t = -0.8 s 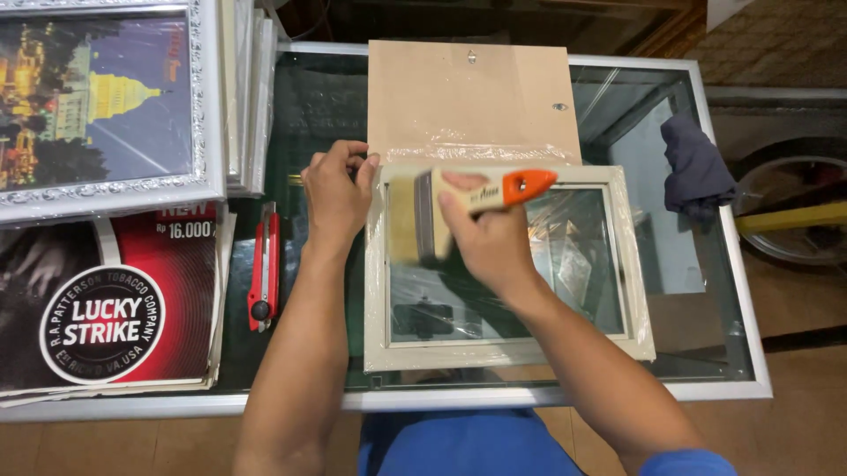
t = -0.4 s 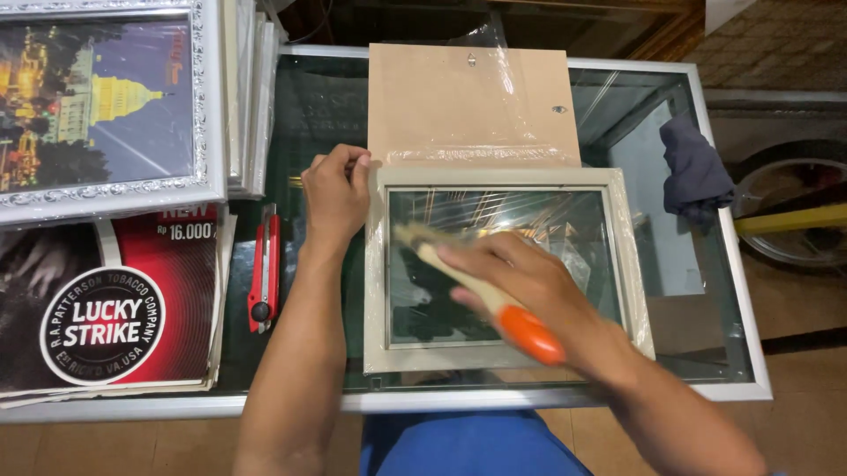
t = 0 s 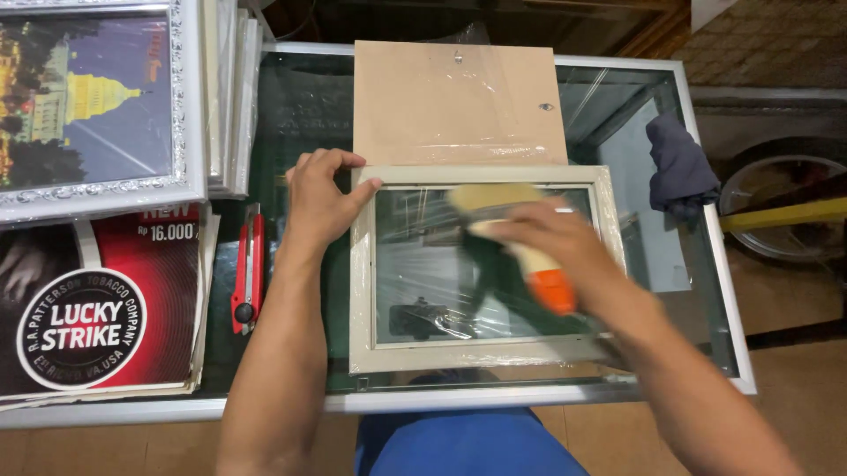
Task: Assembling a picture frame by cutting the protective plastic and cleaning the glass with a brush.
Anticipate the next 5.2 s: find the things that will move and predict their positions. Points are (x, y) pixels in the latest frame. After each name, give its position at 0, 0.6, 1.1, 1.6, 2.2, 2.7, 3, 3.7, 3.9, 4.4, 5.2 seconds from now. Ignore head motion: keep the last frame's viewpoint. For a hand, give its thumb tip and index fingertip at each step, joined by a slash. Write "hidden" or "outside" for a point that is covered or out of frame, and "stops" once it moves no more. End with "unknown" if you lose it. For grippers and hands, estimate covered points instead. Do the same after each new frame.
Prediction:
paintbrush with orange-tipped handle: (521, 241) (433, 255) (533, 259) (609, 229) (436, 249) (620, 264) (502, 250) (503, 260) (429, 269) (566, 242) (526, 139)
left hand: (372, 185)/(361, 167) (365, 173)/(365, 167) (366, 169)/(364, 166) (369, 174)/(361, 167) (366, 168)/(359, 165) (360, 168)/(356, 167) (372, 175)/(358, 166) (365, 173)/(357, 168) (372, 174)/(358, 166) (363, 171)/(357, 167) (370, 173)/(357, 168)
right hand: (502, 228)/(489, 232) (415, 256)/(397, 241) (506, 258)/(488, 235) (602, 243)/(599, 215) (405, 251)/(405, 240) (631, 281)/(607, 277) (509, 291)/(486, 277) (511, 292)/(488, 285) (420, 306)/(407, 287) (554, 275)/(537, 252) (512, 161)/(501, 134)

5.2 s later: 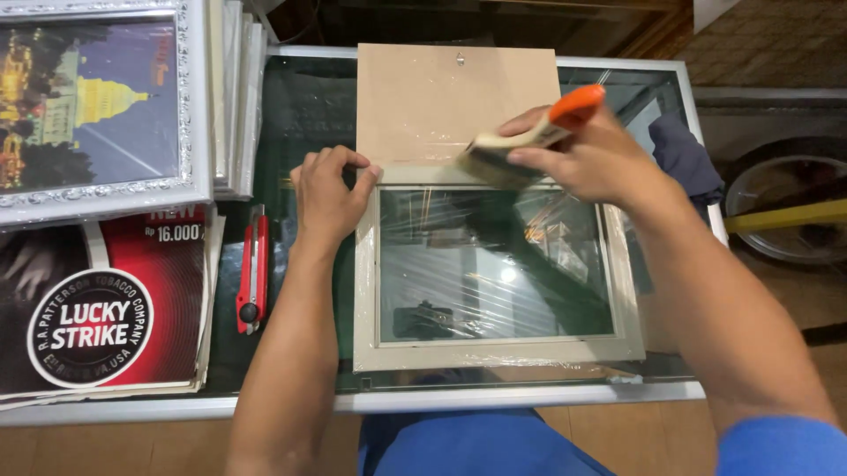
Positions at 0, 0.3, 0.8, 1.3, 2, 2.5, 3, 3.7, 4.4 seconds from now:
paintbrush with orange-tipped handle: (532, 140) (536, 228) (611, 164) (660, 156) (435, 373) (458, 231) (542, 198) (453, 204) (623, 259)
left hand: (378, 174)/(364, 169) (378, 173)/(364, 169) (372, 171)/(363, 169) (371, 165)/(363, 166) (363, 167)/(364, 160) (462, 265)/(462, 214) (582, 218)/(573, 190) (467, 227)/(492, 183) (613, 247)/(646, 240)
right hand: (519, 161)/(508, 135) (540, 249)/(523, 224) (604, 184)/(585, 163) (649, 178)/(638, 151) (431, 398)/(403, 383) (549, 194)/(556, 147) (654, 163)/(612, 144) (626, 164)/(601, 149) (670, 161)/(617, 139)

